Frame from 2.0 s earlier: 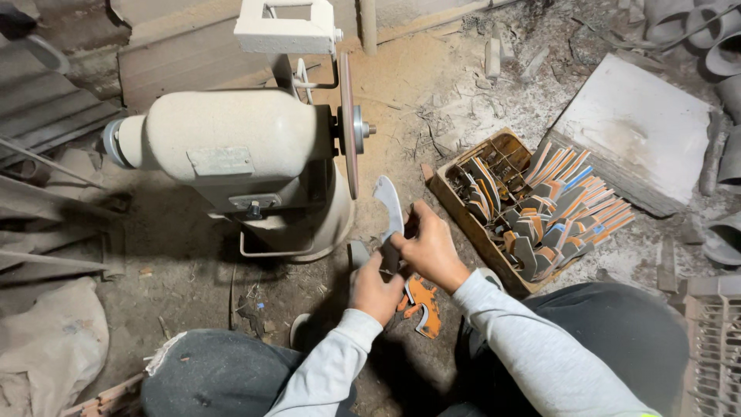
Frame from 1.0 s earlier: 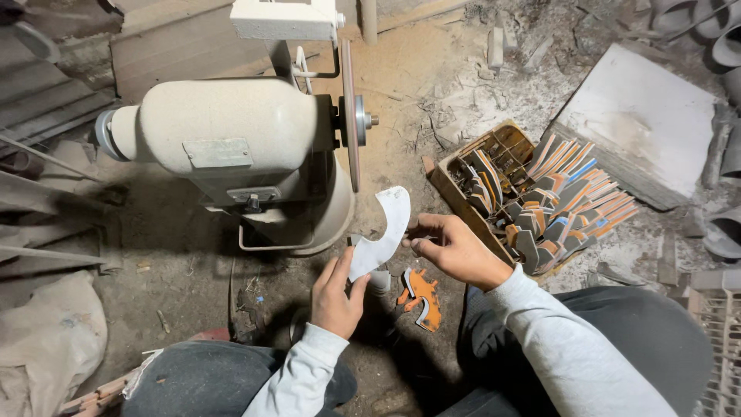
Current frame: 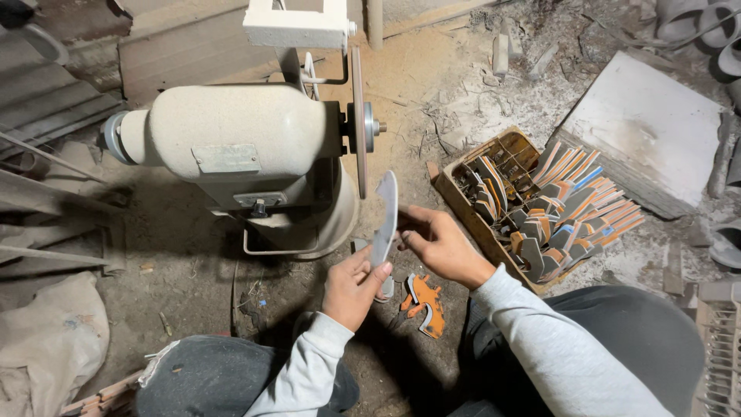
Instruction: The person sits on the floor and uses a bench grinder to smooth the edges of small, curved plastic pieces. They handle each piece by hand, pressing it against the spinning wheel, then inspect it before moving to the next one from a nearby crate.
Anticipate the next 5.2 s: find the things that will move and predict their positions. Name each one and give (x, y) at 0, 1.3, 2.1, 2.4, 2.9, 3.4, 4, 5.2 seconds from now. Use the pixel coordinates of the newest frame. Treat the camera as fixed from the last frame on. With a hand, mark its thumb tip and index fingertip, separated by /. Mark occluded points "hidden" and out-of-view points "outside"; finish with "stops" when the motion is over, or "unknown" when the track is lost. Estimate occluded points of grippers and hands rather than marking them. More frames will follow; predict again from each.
grey curved plastic piece: (388, 220) (390, 248) (423, 290) (416, 281) (370, 268) (382, 259) (518, 166) hidden
stack of orange curved plastic pieces: (426, 305) (426, 305) (415, 293) (415, 284) (369, 271) (382, 262) (520, 168) hidden
grey curved plastic piece: (380, 283) (380, 283) (380, 283) (380, 283) (380, 283) (380, 283) (380, 283) (311, 235)
left hand: (389, 267)/(386, 241) (372, 282)/(363, 254) (370, 283)/(358, 259) (388, 285)/(373, 261) (345, 253)/(356, 244) (384, 248)/(385, 238) (400, 276)/(391, 259) (356, 276)/(336, 254)
right hand: (407, 238)/(390, 210) (417, 261)/(397, 235) (424, 305)/(445, 290) (411, 297)/(416, 285) (386, 281)/(373, 260) (397, 286)/(391, 256) (522, 178)/(527, 170) (376, 262)/(383, 242)

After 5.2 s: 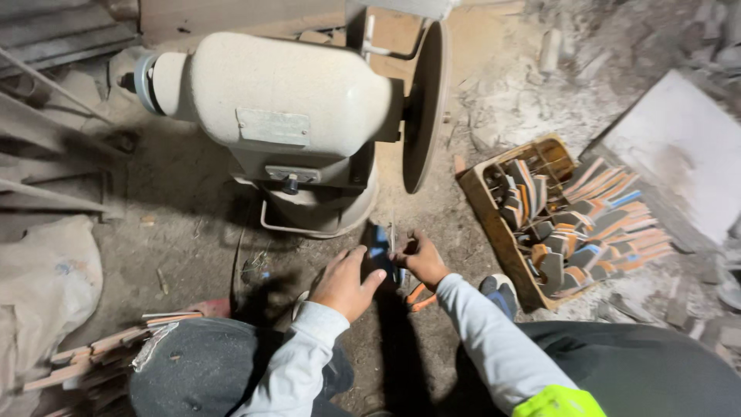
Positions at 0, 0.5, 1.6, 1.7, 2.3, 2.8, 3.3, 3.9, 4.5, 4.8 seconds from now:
grey curved plastic piece: (391, 249) (453, 223) (442, 227) (432, 208) (429, 186) (450, 227) (431, 187) (450, 217) (430, 206) (452, 233)
left hand: (382, 272)/(361, 244) (430, 269)/(421, 246) (410, 277)/(406, 244) (413, 266)/(416, 244) (414, 224)/(413, 209) (410, 276)/(407, 239) (411, 222)/(413, 209) (411, 271)/(407, 236) (408, 260)/(403, 246) (414, 281)/(407, 244)
right hand: (393, 255)/(402, 234) (444, 245)/(443, 201) (442, 239)/(427, 208) (431, 222)/(421, 189) (428, 190)/(420, 150) (442, 237)/(425, 221) (427, 197)/(421, 156) (438, 236)/(427, 215) (422, 232)/(419, 198) (445, 270)/(428, 231)

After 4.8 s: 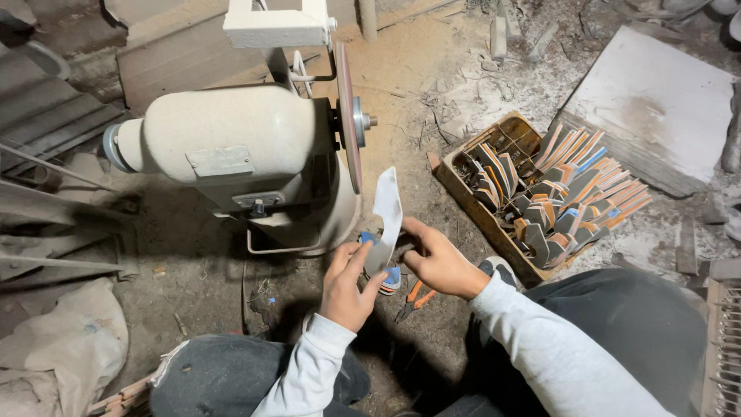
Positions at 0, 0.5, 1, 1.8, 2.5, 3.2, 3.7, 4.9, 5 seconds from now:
grey curved plastic piece: (388, 221) (369, 196) (389, 247) (367, 186) (372, 210) (369, 198) (389, 242) (369, 196) (376, 226)
left hand: (382, 275)/(367, 242) (377, 234)/(377, 225) (411, 296)/(385, 258) (373, 211)/(383, 204) (385, 250)/(385, 231) (381, 234)/(384, 219) (371, 274)/(366, 231) (376, 237)/(380, 230) (383, 275)/(371, 248)
right hand: (406, 259)/(387, 227) (386, 216)/(371, 176) (423, 257)/(412, 240) (385, 190)/(369, 158) (390, 218)/(379, 188) (383, 209)/(371, 172) (425, 241)/(405, 225) (387, 221)/(373, 186) (404, 249)/(384, 222)

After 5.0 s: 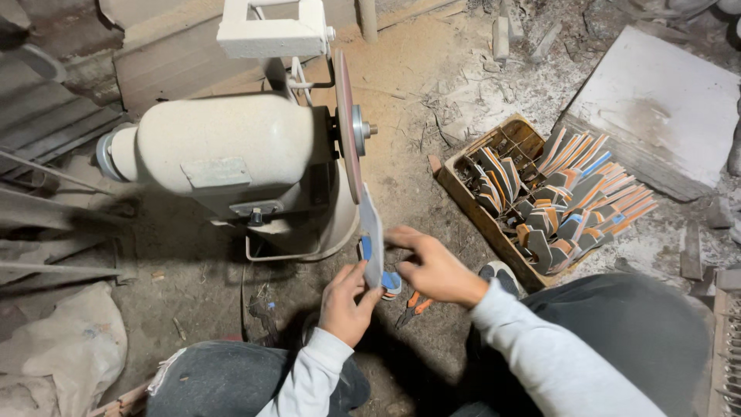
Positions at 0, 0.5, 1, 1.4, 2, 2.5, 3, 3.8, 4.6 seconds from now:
grey curved plastic piece: (373, 237) (394, 240) (364, 211) (415, 265) (433, 289) stops
blue curved plastic piece: (386, 279) (386, 279) (386, 279) (386, 279) (386, 279) (355, 283) (367, 334) (368, 154) (349, 185)
left hand: (381, 289)/(368, 260) (386, 295)/(374, 262) (375, 258)/(375, 238) (409, 321)/(390, 284) (411, 365)/(420, 324) (400, 392)/(399, 346) (388, 291)/(367, 250) (373, 225)/(379, 221) (379, 259)/(383, 243)
right hand: (402, 262)/(381, 234) (406, 250)/(400, 246) (379, 220)/(367, 183) (418, 263)/(417, 248) (390, 289)/(393, 267) (400, 288)/(398, 278) (412, 245)/(415, 238) (382, 191)/(367, 163) (386, 225)/(370, 184)

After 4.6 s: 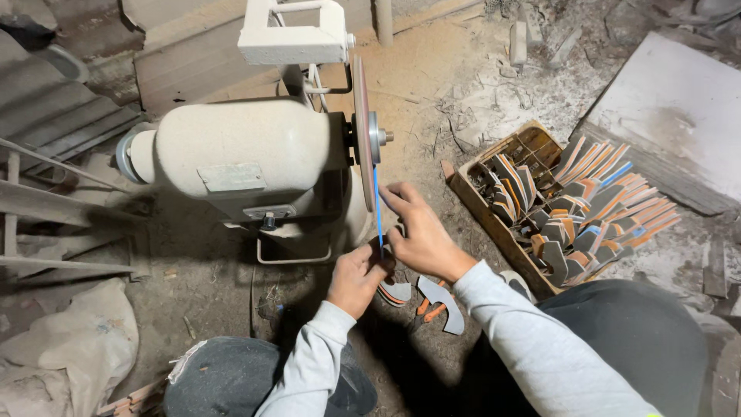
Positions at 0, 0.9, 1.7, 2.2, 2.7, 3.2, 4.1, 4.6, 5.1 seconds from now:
blue curved plastic piece: (377, 213) (404, 252) (380, 206) (408, 280) (378, 202) (385, 253) (406, 261) (381, 210) (384, 247)
left hand: (389, 267)/(394, 250) (386, 293)/(374, 261) (384, 243)/(391, 245) (414, 316)/(387, 266) (393, 232)/(389, 216) (407, 292)/(381, 253) (403, 302)/(407, 276) (390, 255)/(390, 235) (392, 291)/(385, 271)
right hand: (397, 233)/(382, 192) (432, 271)/(402, 238) (398, 225)/(382, 181) (439, 273)/(426, 261) (398, 210)/(379, 178) (417, 256)/(389, 230) (410, 250)/(400, 242) (395, 204)/(382, 191) (410, 256)/(388, 234)

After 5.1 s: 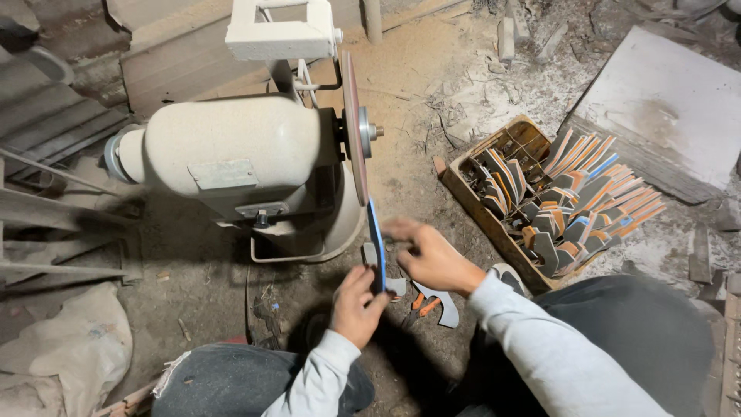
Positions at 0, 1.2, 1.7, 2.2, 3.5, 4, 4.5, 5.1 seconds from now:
blue curved plastic piece: (377, 243) (368, 204) (384, 214) (375, 220) (400, 247) (388, 235) (369, 200) (377, 223)
left hand: (386, 287)/(380, 267) (381, 249)/(382, 230) (388, 268)/(377, 239) (383, 270)/(378, 246) (417, 303)/(405, 272) (396, 273)/(377, 239) (373, 220)/(384, 219) (387, 266)/(388, 245)
right hand: (403, 251)/(381, 230) (386, 212)/(372, 188) (400, 230)/(386, 214) (397, 240)/(382, 220) (415, 277)/(402, 249) (411, 221)/(402, 202) (385, 196)/(368, 165) (400, 231)/(380, 206)

